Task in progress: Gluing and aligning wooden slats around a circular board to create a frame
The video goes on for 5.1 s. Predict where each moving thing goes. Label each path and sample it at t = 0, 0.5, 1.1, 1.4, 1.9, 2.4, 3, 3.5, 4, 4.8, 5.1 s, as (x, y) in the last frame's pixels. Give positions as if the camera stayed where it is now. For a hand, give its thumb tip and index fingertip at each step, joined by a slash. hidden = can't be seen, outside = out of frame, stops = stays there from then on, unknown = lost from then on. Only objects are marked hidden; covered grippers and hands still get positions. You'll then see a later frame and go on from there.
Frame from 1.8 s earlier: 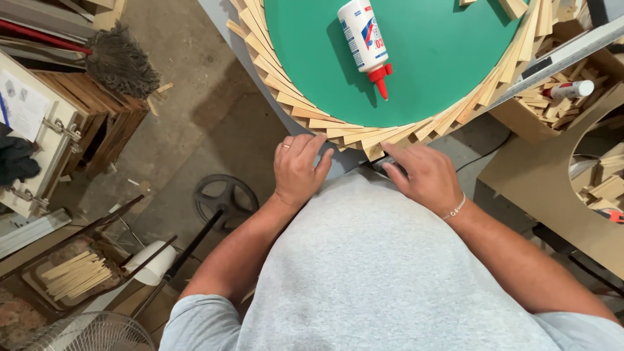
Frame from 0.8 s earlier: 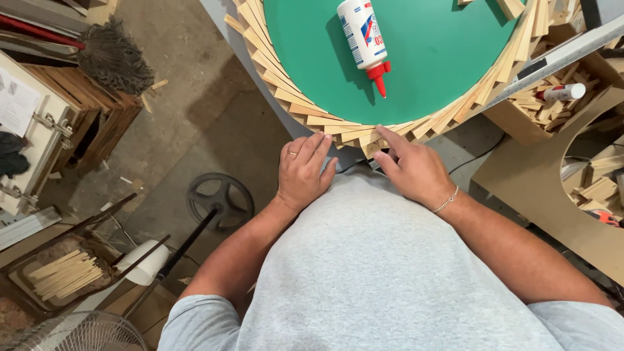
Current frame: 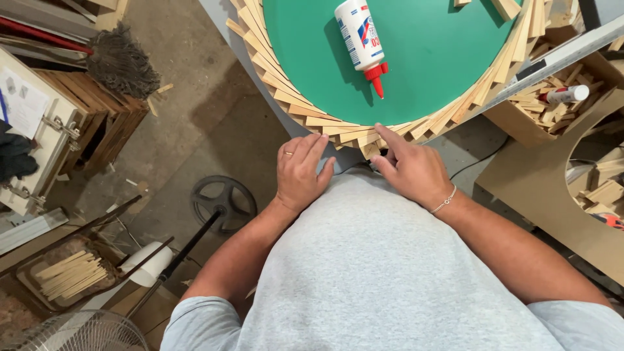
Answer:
left hand: (334, 157)/(327, 136) (299, 123)/(285, 113) (306, 124)/(288, 110) (306, 126)/(288, 111) (306, 124)/(289, 110) (300, 118)/(263, 87) (279, 100)/(261, 75) (265, 84)/(241, 54) (268, 83)/(250, 55) (262, 75)/(244, 52) (262, 60)/(239, 33)
right hand: (377, 161)/(378, 130) (358, 142)/(350, 120) (346, 140)/(342, 123) (338, 136)/(332, 116) (336, 129)/(326, 114) (322, 123)/(311, 100) (321, 118)/(311, 103) (315, 116)/(301, 90) (316, 113)/(302, 96) (315, 107)/(302, 94) (299, 91)/(286, 72)

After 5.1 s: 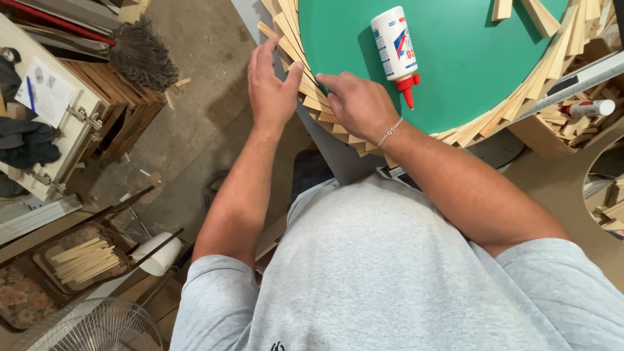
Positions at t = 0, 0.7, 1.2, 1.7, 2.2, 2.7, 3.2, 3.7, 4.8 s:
left hand: (298, 64)/(277, 38) (287, 56)/(271, 32) (286, 35)/(276, 10) (275, 18)/outside (285, 12)/outside (287, 15)/outside outside outside (304, 104)/(280, 67)
right hand: (332, 96)/(320, 77) (332, 82)/(318, 69) (324, 73)/(307, 59) (320, 61)/(306, 45) (318, 56)/(302, 44) (318, 58)/(302, 48) (306, 45)/(300, 27) (302, 26)/(299, 21) (316, 118)/(316, 87)

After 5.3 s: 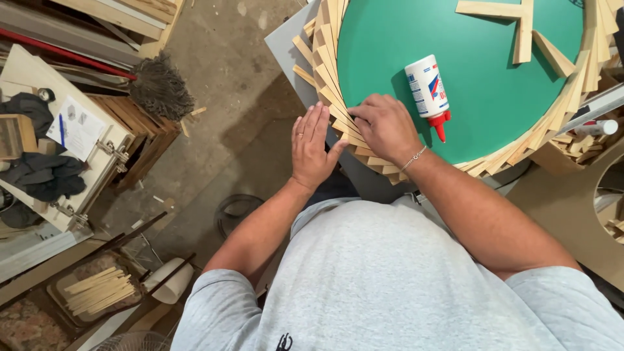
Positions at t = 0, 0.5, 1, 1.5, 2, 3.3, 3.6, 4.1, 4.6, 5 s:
left hand: (350, 142)/(326, 109) (354, 149)/(325, 112) (398, 180)/(389, 153) (409, 186)/(400, 170) (408, 188)/(397, 178) (393, 181)/(372, 170) (392, 181)/(371, 169) (374, 170)/(368, 168) (379, 171)/(364, 162) (376, 170)/(361, 158)
right hand: (356, 121)/(350, 113) (376, 135)/(368, 126) (449, 178)/(458, 173) (434, 179)/(439, 169) (433, 183)/(439, 175) (423, 174)/(421, 172) (417, 173)/(418, 170) (413, 169)/(416, 167) (407, 165)/(411, 167) (402, 163)/(405, 164)

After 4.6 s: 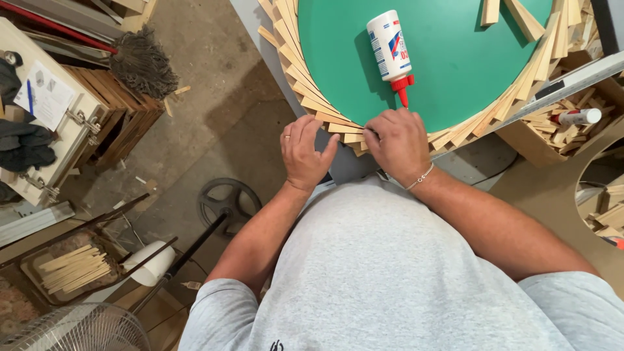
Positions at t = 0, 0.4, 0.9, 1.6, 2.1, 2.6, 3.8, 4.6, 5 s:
small square wooden block: (389, 159) (389, 159) (389, 159) (389, 159) (389, 159) (391, 164) (467, 73) stops
left hand: (337, 134)/(320, 124) (332, 133)/(317, 119) (333, 127)/(321, 106) (346, 133)/(326, 98) (388, 160)/(382, 129) (394, 156)/(388, 132) (395, 154)/(393, 136) (381, 165)/(395, 130) (378, 160)/(397, 134)
right hand: (366, 129)/(370, 131) (359, 126)/(362, 127) (353, 126)/(353, 126) (391, 122)/(390, 112) (401, 178)/(408, 167) (388, 171)/(403, 174) (419, 146)/(426, 135) (413, 172)/(417, 157) (417, 169)/(423, 148)

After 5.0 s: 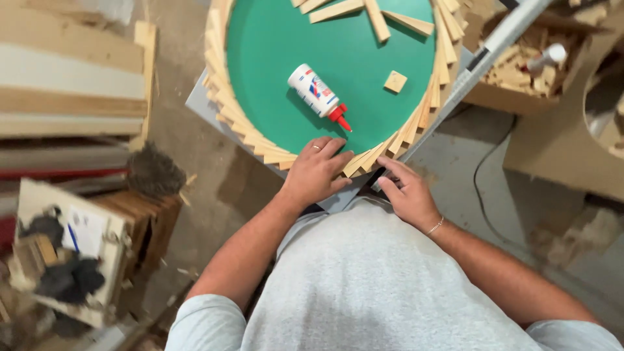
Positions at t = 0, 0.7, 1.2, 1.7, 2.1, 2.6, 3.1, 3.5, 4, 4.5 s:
left hand: (348, 183)/(352, 156) (328, 184)/(344, 152) (321, 183)/(337, 156) (326, 180)/(338, 157) (327, 181)/(337, 158) (330, 180)/(340, 156) (329, 179)/(345, 156) (326, 182)/(343, 154) (328, 177)/(344, 156) (308, 107)/(339, 87)
right hand: (382, 178)/(379, 159) (367, 168)/(378, 158) (338, 178)/(374, 156) (338, 176)/(373, 156) (340, 179)/(375, 156) (359, 162)/(382, 142) (355, 168)/(372, 141) (358, 173)/(373, 160) (347, 178)/(352, 167) (354, 183)/(355, 175)

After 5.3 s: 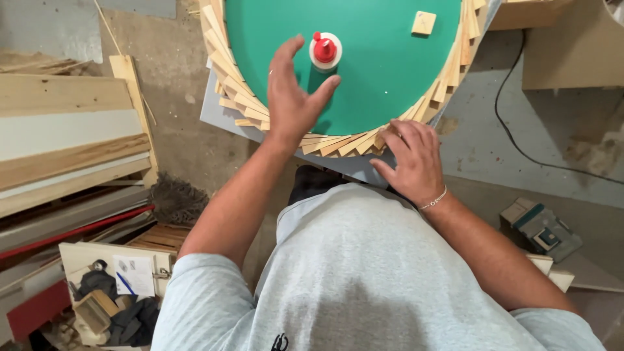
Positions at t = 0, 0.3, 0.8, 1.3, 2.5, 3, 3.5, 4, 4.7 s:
left hand: (336, 77)/(299, 39) (315, 157)/(308, 159) (265, 141)/(234, 125) (297, 154)/(286, 148) (276, 141)/(275, 142) (276, 140)/(274, 142) (316, 153)/(305, 137) (312, 150)/(306, 134) (312, 150)/(305, 134)
right hand: (368, 160)/(381, 133) (363, 151)/(370, 130) (339, 164)/(333, 142) (324, 158)/(320, 130) (325, 136)/(332, 139) (323, 136)/(331, 137) (338, 162)/(330, 134) (331, 154)/(323, 136) (329, 155)/(322, 135)

